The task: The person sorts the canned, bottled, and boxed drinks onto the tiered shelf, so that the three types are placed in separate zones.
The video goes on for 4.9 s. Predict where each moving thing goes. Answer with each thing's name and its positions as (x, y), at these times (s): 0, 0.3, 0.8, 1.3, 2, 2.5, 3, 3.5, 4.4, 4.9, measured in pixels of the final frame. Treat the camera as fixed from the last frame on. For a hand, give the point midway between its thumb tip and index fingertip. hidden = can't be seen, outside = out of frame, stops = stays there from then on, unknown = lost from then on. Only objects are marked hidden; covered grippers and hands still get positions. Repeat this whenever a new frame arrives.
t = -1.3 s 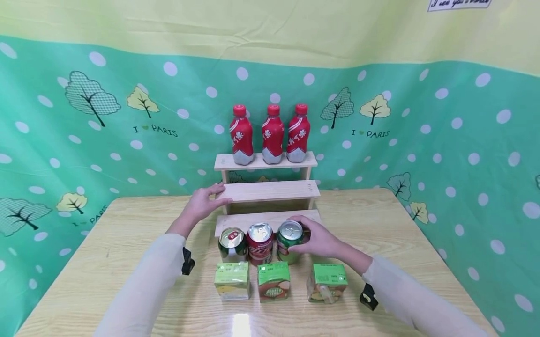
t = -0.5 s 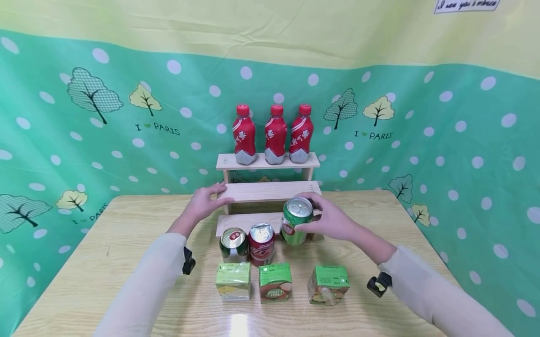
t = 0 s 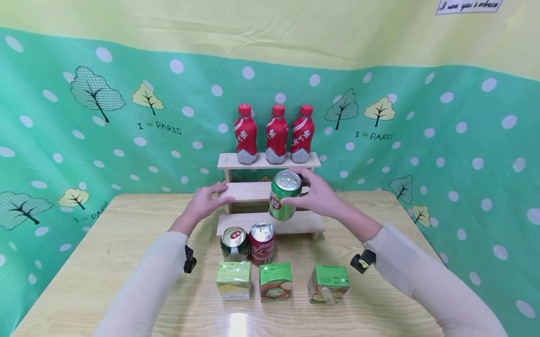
green soda can: (284, 195) (274, 182) (258, 175) (254, 176) (248, 177) stops
right hand: (280, 185) (269, 171) (254, 165) (248, 165) (242, 164) (242, 164) (250, 166) (256, 187) (266, 220) (269, 229)

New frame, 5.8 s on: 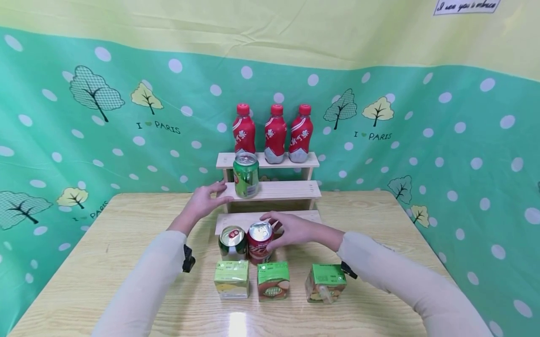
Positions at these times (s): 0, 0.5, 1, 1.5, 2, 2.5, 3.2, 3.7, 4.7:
red cola can: (260, 242) (260, 242) (260, 243) (260, 243) (265, 241) (269, 231) (281, 191) (283, 176) (279, 175)
right hand: (259, 235) (256, 231) (251, 239) (254, 242) (259, 239) (263, 227) (277, 182) (279, 167) (275, 164)

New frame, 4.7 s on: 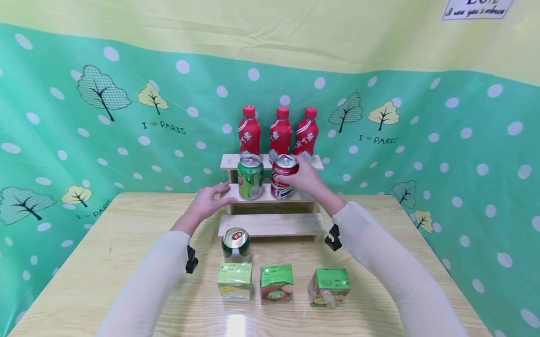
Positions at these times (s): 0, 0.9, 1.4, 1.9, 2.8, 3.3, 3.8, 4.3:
right hand: (279, 166) (286, 168) (286, 177) (255, 214) (228, 240) (229, 243) (229, 245) (235, 239)

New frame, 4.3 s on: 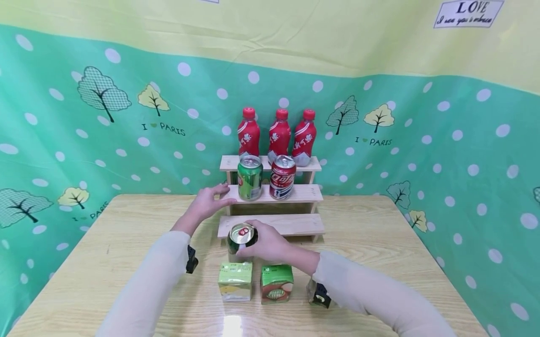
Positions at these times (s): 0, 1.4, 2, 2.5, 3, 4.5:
green and white can: (242, 242) (270, 223) (287, 215) (305, 201) (314, 187) (310, 179)
right hand: (236, 239) (265, 213) (282, 200) (300, 188) (311, 172) (308, 165)

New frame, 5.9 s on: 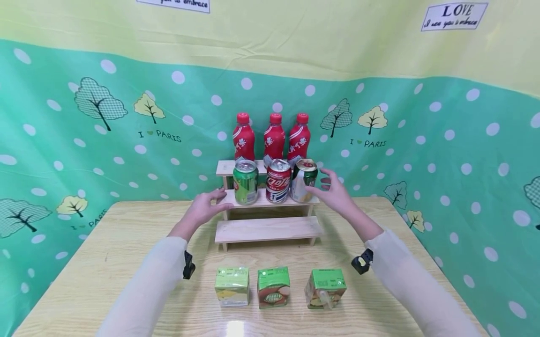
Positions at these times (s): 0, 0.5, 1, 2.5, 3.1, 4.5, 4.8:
green mixed-fruit juice box: (326, 289) (326, 289) (326, 289) (324, 287) (324, 285) (278, 220) (268, 218)
right hand: (313, 177) (313, 206) (314, 261) (319, 287) (317, 280) (271, 211) (260, 209)

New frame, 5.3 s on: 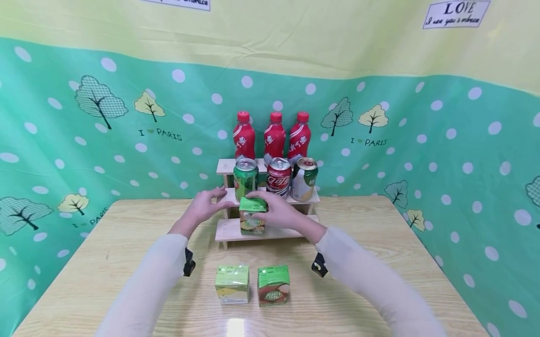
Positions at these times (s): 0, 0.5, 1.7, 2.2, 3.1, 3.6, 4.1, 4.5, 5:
green and red juice box: (273, 285) (273, 285) (273, 285) (273, 285) (273, 285) (274, 283) (277, 280) (287, 254) (289, 226)
right hand: (244, 207) (239, 205) (254, 203) (267, 221) (277, 281) (271, 281) (276, 272) (288, 245) (291, 216)

